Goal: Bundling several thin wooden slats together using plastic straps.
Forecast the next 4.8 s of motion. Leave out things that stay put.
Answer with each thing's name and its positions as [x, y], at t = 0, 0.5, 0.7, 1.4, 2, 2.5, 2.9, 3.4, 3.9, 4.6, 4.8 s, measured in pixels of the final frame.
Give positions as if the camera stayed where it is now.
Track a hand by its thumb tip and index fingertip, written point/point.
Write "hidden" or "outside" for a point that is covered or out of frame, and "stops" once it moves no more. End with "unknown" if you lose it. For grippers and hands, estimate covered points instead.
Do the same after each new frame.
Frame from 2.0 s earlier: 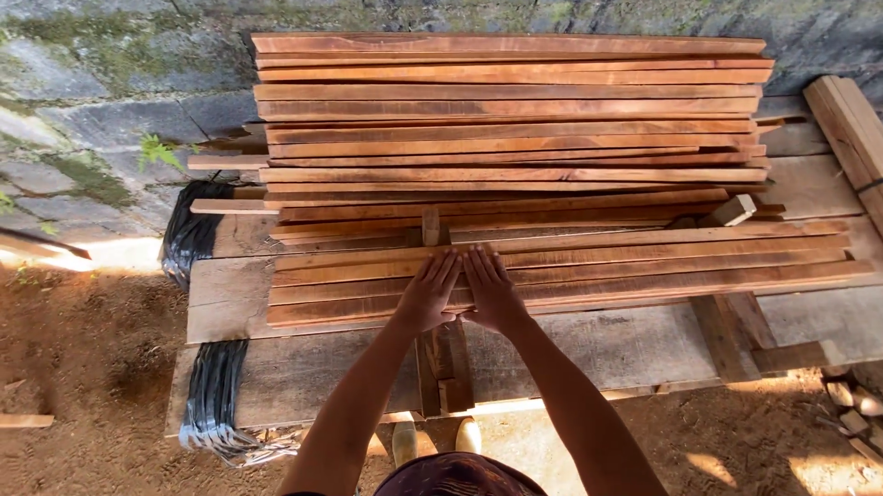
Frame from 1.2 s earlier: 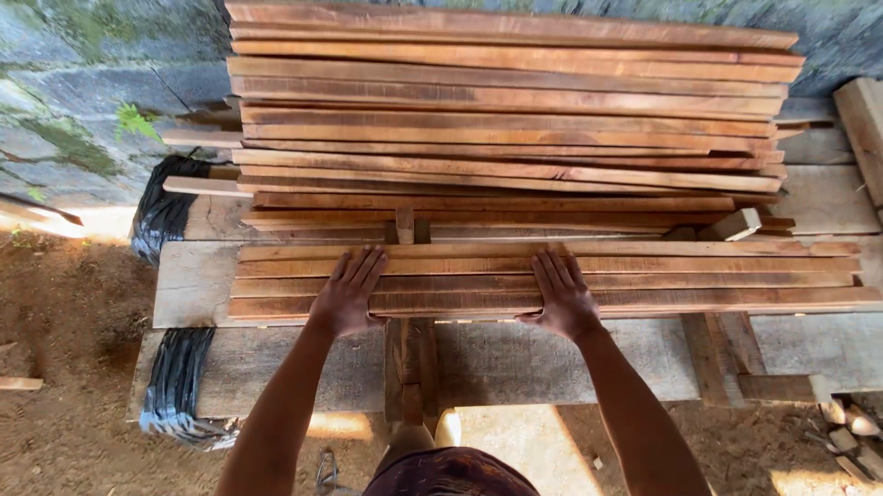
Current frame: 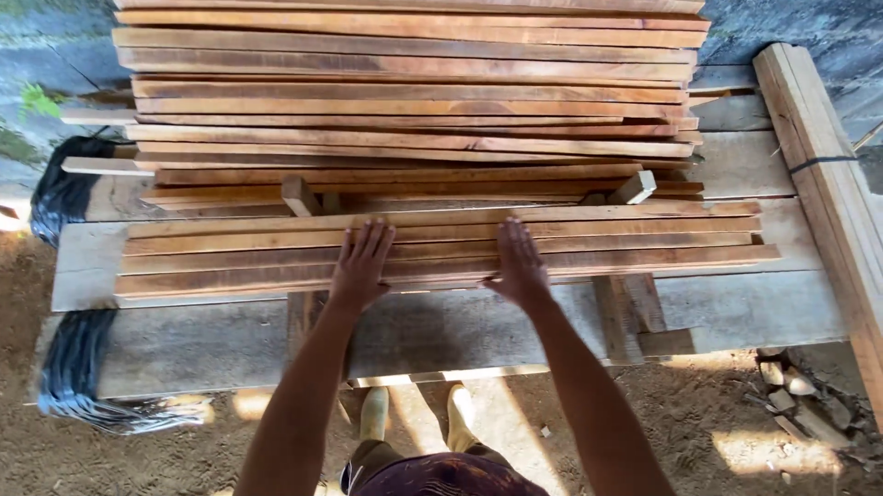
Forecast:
reddish-brown wooden slat: [444, 269] [444, 269] [444, 269] [444, 269] [456, 266] [459, 314] [460, 329] [462, 323] stops
left hand: [381, 289]/[392, 228] [382, 290]/[389, 231] [381, 289]/[392, 232] [385, 282]/[368, 295] [378, 265]/[375, 278] [382, 309]/[377, 317] [378, 329]/[375, 334] [390, 334]/[388, 369] [376, 313]/[356, 332] [453, 352]/[442, 315] [377, 339]/[381, 317]
right hand: [486, 285]/[500, 223] [571, 280]/[577, 219] [572, 282]/[578, 221] [618, 267]/[621, 280] [609, 250]/[606, 262] [622, 302]/[620, 314] [623, 309]/[618, 322] [618, 311]/[617, 327] [610, 300]/[617, 322] [493, 355]/[505, 315] [568, 336]/[565, 308]

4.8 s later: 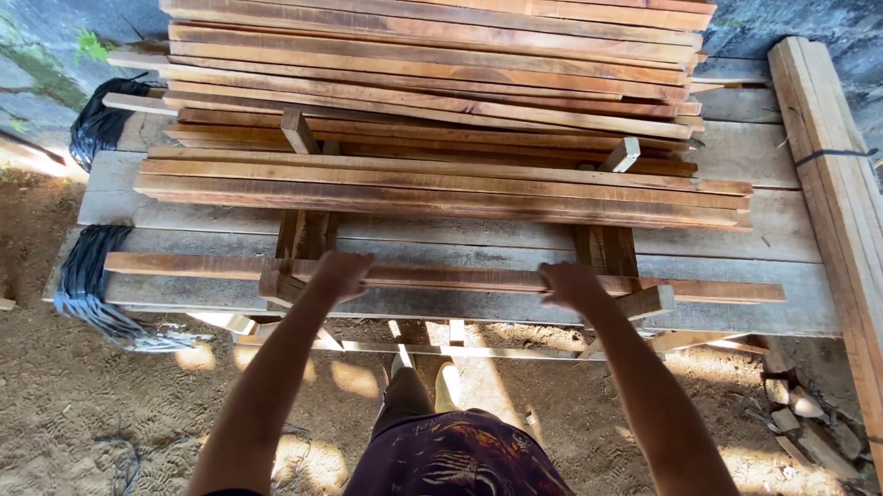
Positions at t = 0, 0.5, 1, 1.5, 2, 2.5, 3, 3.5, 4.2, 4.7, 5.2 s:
brown wooden slat: [440, 194] [440, 194] [440, 194] [429, 191] [436, 203] [434, 210] [430, 218] [429, 242] [426, 257] stops
left hand: [359, 285]/[366, 265] [348, 284]/[353, 265] [374, 232]/[368, 245] [359, 183]/[364, 206] [358, 198]/[364, 215] [374, 233]/[363, 205] [356, 231]/[358, 219] [367, 255]/[356, 244] [395, 269]/[371, 266] [402, 290]/[403, 260] [347, 286]/[353, 257]
right hand: [546, 304]/[546, 278] [563, 300]/[571, 282] [555, 248]/[563, 259] [576, 194]/[566, 218] [586, 203]/[569, 221] [544, 233]/[557, 210] [547, 243]/[553, 229] [536, 267]/[546, 253] [517, 276]/[536, 264] [522, 296]/[522, 263] [567, 300]/[565, 271]

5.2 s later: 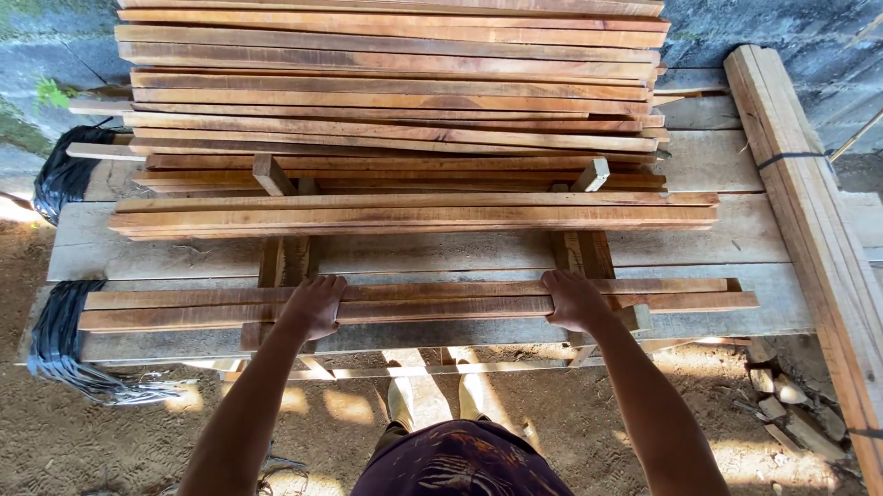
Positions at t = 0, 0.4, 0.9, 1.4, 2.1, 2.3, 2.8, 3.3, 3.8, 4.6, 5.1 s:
orange wooden slat: [414, 216] [414, 216] [414, 216] [414, 216] [411, 234] [414, 234] [412, 227] [405, 251] [406, 272] [418, 271] [423, 271]
left hand: [333, 322]/[337, 292] [336, 324]/[338, 292] [374, 277]/[350, 288] [330, 215]/[332, 234] [337, 226]/[337, 240] [339, 228]/[312, 258] [365, 222]/[348, 239] [362, 242]/[339, 267] [355, 269]/[345, 279] [338, 266]/[328, 282] [332, 263]/[330, 270]
right hand: [554, 318]/[549, 289] [550, 319]/[550, 291] [522, 275]/[535, 286] [542, 193]/[536, 230] [550, 211]/[541, 227] [553, 212]/[557, 237] [510, 211]/[523, 227] [503, 233]/[518, 248] [505, 257]/[523, 274] [536, 257]/[547, 279] [535, 256]/[542, 257]

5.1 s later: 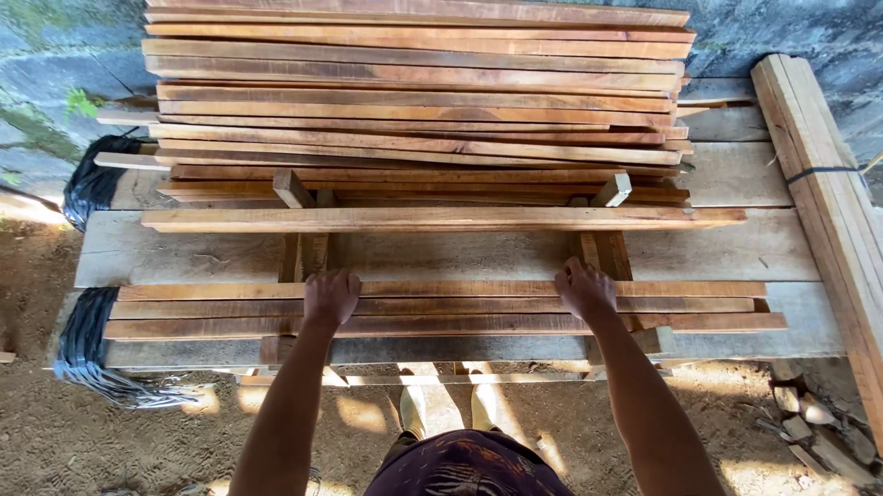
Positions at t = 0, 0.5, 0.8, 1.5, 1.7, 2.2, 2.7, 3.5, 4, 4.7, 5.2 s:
pale tan wooden slat: [444, 218] [444, 218] [431, 218] [427, 221] [430, 220] [432, 239] [427, 265] [437, 274] [435, 272] [431, 273] [427, 274]
left hand: [351, 278]/[348, 284] [352, 275]/[351, 284] [374, 246]/[381, 241] [364, 242]/[369, 216] [367, 237]/[372, 214] [368, 254]/[371, 235] [378, 256]/[369, 269] [454, 275]/[448, 272] [359, 267]/[355, 271] stops
right hand: [558, 276]/[564, 276] [552, 275]/[561, 275] [536, 236]/[536, 220] [532, 240]/[533, 218] [534, 241]/[532, 219] [532, 254]/[532, 231] [530, 249]/[533, 258] [469, 272]/[477, 273] [562, 270]/[568, 274] [561, 267]/[563, 267] [566, 267]/[573, 263]

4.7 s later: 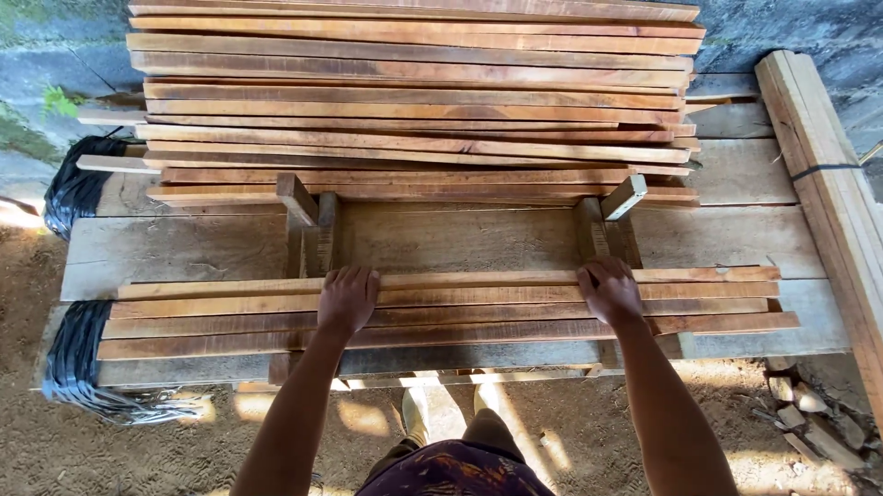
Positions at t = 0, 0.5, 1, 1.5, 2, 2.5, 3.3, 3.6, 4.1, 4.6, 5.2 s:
pale tan wooden slat: [448, 280] [447, 277] [450, 271] [453, 268] [467, 270] stops
left hand: [373, 272]/[368, 280] [372, 276]/[369, 277] [380, 282]/[374, 268] [383, 286]/[379, 270] [239, 290]/[239, 267] [237, 294]/[236, 270] [241, 309]/[240, 279] [194, 291]/[200, 288] [131, 328]/[114, 332] [123, 337]/[117, 342] [100, 318]/[103, 324]
right hand: [580, 270]/[581, 271] [583, 270]/[591, 265] [582, 266]/[588, 263] [507, 280]/[517, 273] [381, 284]/[397, 276] [357, 285]/[374, 272] [336, 283]/[353, 260] stops

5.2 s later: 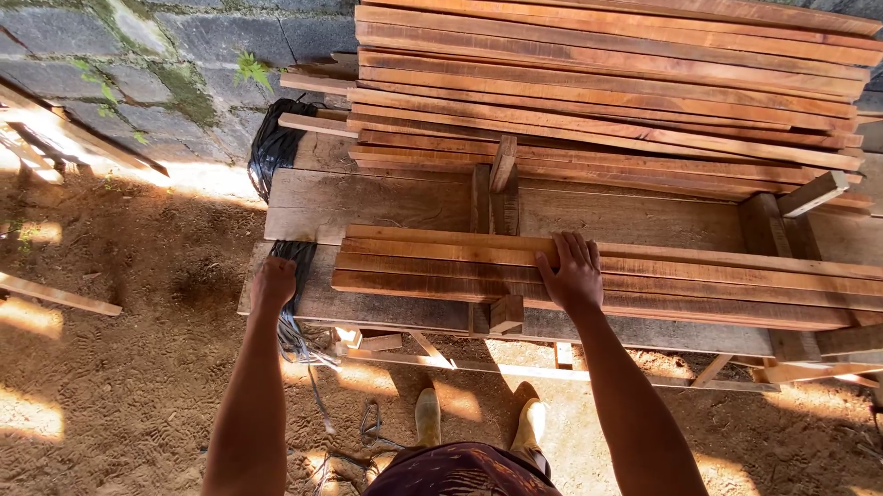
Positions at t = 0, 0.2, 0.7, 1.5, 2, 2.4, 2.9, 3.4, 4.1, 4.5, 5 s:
black plastic strap: [286, 314] [276, 298] [264, 245] [618, 264] [673, 271] [669, 253] [580, 245] [574, 250] [587, 244] [605, 234] [621, 247]
left hand: [291, 265]/[288, 271] [283, 258]/[285, 268] [270, 202]/[271, 205] [624, 234]/[623, 227] [626, 252]/[633, 254] [628, 266]/[608, 256] [578, 351]/[584, 334] [575, 329]/[568, 331] [571, 337]/[579, 323] [581, 333]/[586, 331] [613, 314]/[614, 307]
right hand: [535, 253]/[554, 234] [536, 253]/[554, 234] [537, 255]/[555, 234] [628, 294]/[611, 247] [713, 288]/[700, 287] [661, 256]/[660, 242] [585, 245]/[579, 246] [585, 252]/[577, 260] [594, 232]/[586, 232] [641, 233]/[625, 244] [637, 238]/[619, 246]

